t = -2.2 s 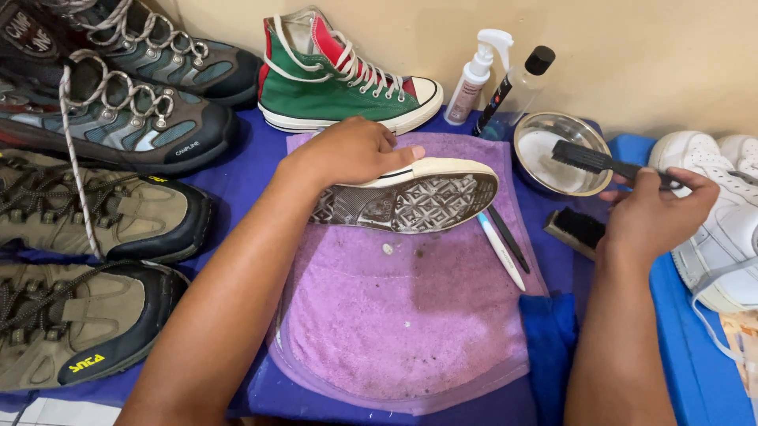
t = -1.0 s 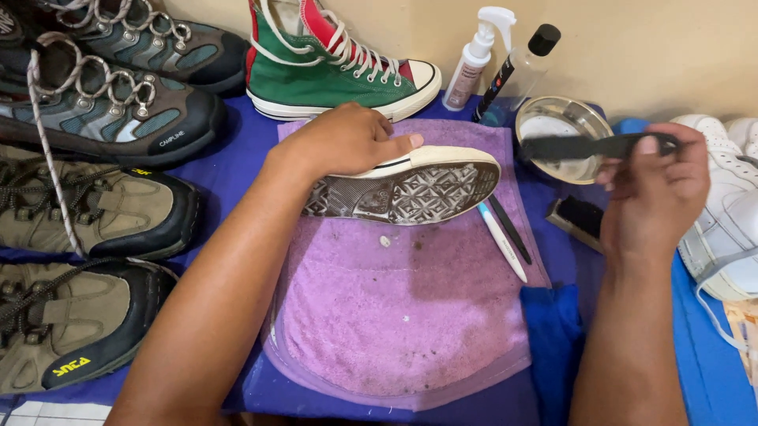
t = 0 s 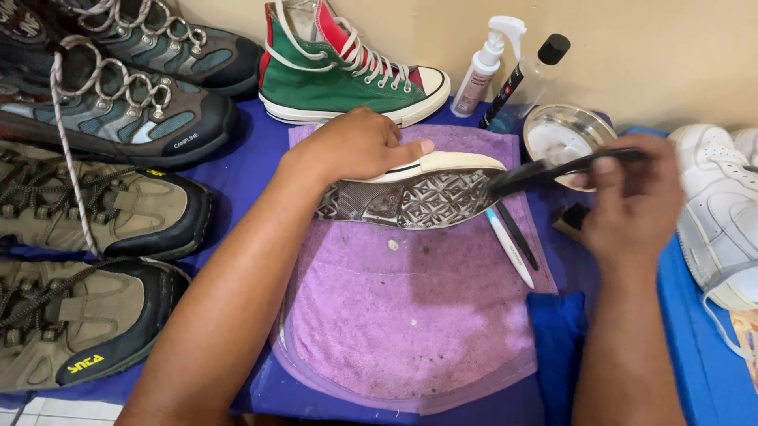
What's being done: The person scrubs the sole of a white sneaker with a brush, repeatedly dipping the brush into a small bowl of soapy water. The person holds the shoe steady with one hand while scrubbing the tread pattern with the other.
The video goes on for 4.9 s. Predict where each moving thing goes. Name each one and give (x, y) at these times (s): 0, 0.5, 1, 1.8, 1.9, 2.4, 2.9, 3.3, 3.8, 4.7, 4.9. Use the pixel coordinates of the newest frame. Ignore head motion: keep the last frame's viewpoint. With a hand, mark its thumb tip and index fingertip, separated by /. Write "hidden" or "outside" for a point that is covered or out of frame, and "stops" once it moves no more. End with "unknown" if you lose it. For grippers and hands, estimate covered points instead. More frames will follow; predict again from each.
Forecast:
black long-handled scrub brush: (566, 168) (569, 170) (555, 178) (553, 175) (550, 179) (539, 182) (564, 170) (552, 176) (563, 168) (552, 173) (556, 171)
left hand: (434, 147)/(377, 169) (432, 148)/(377, 168) (431, 149)/(391, 159) stops
right hand: (604, 154)/(618, 147) (608, 156)/(620, 152) (586, 164)/(596, 153) (588, 160)/(598, 149) (580, 166)/(588, 151) (568, 165)/(577, 153) (604, 160)/(617, 150) (582, 162)/(593, 149) (599, 152)/(613, 148) (588, 159)/(597, 152) (593, 156)/(604, 151)

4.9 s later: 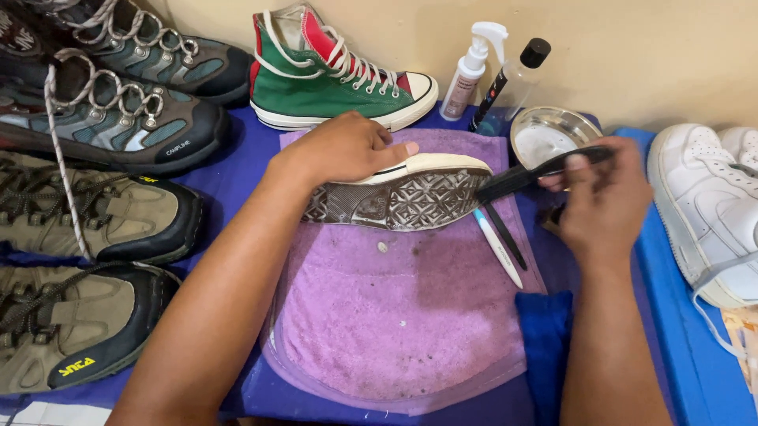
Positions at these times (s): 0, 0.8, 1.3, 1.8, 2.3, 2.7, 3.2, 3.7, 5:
black long-handled scrub brush: (542, 170) (554, 166) (575, 174) (596, 165) (616, 159) (562, 170) (543, 173) (611, 155) (552, 170)
right hand: (578, 155)/(588, 149) (595, 150)/(607, 148) (609, 158)/(622, 150) (614, 167)/(629, 163) (660, 165)/(664, 161) (603, 150)/(609, 144) (581, 160)/(589, 157) (663, 158)/(678, 143) (587, 158)/(589, 143)

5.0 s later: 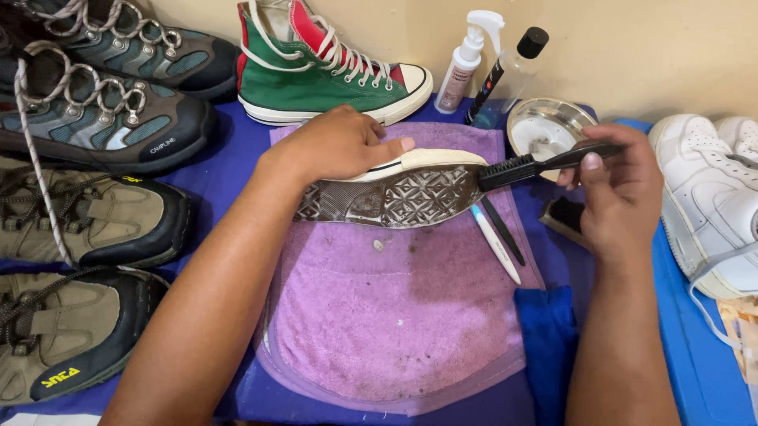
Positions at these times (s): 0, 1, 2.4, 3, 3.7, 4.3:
black long-handled scrub brush: (551, 163) (587, 156) (529, 169) (548, 161) (539, 168) (537, 173)
right hand: (587, 150)/(588, 135) (620, 158)/(614, 153) (574, 150)/(559, 151) (598, 144)/(587, 149) (584, 147)/(568, 152) (576, 149)/(563, 159)

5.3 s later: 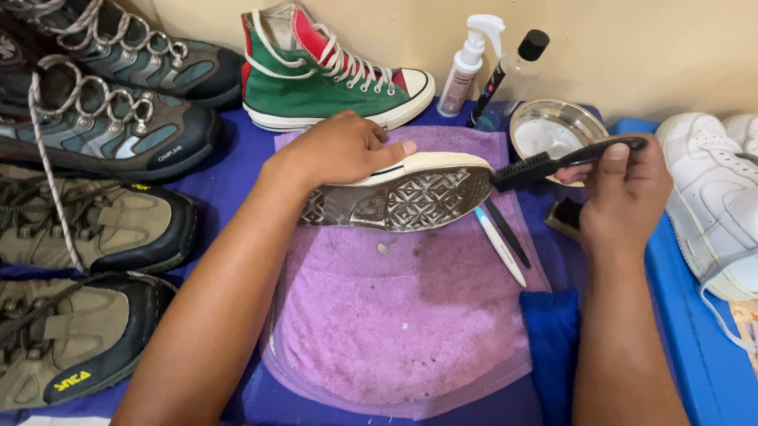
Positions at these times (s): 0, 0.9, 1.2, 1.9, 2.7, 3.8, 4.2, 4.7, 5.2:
black long-handled scrub brush: (566, 160) (513, 186) (503, 191) (527, 175) (510, 177) (548, 165) (546, 165) (553, 161) (591, 154)
right hand: (619, 141)/(604, 151) (542, 159)/(535, 171) (544, 160)/(532, 166) (567, 149)/(557, 159) (548, 154)/(539, 160) (596, 143)/(581, 152) (593, 141)/(577, 155) (603, 142)/(592, 152) (628, 162)/(622, 154)

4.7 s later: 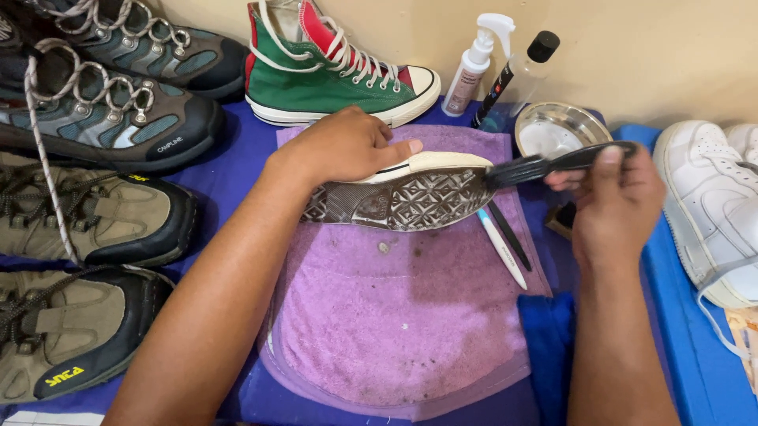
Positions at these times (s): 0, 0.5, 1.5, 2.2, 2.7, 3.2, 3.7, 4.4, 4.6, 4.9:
black long-handled scrub brush: (559, 163) (595, 157) (602, 152) (530, 177) (521, 195) (524, 185) (523, 177) (511, 195) (521, 198) (512, 194)
right hand: (610, 146)/(598, 155) (632, 166)/(626, 158) (648, 149)/(640, 141) (562, 159)/(550, 157) (504, 185)/(546, 163) (509, 171)/(547, 176) (497, 179)/(531, 163) (483, 198)/(497, 194) (499, 204)/(516, 192) (487, 198)/(506, 191)

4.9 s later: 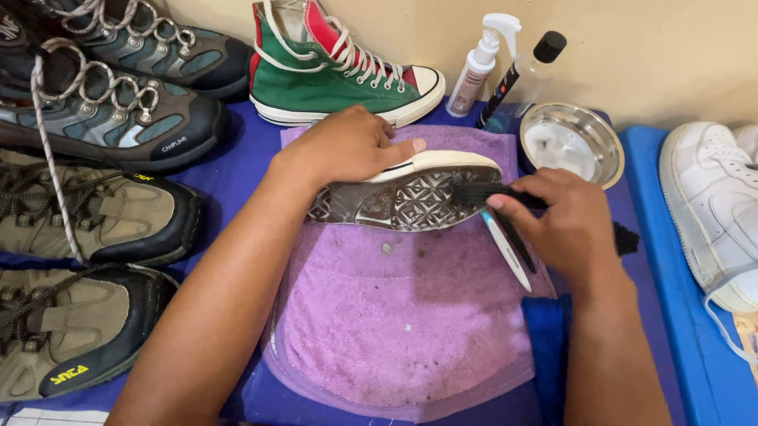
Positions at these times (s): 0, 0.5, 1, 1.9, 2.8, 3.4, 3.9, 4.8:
black long-handled scrub brush: (516, 195) (531, 198) (514, 194) (514, 191) (518, 206) (511, 208) (514, 199) (501, 212)
left hand: (426, 147)/(385, 155) (425, 147)/(383, 156) (418, 148)/(390, 165) (418, 147)/(390, 163) (426, 146)/(383, 156) (424, 147)/(376, 164) (423, 145)/(373, 165) (426, 145)/(383, 156)
right hand: (492, 199)/(510, 191) (509, 197)/(527, 197) (490, 192)/(508, 196) (488, 185)/(509, 195) (510, 203)/(513, 225) (502, 204)/(511, 226) (504, 194)/(508, 216) (492, 207)/(510, 232)

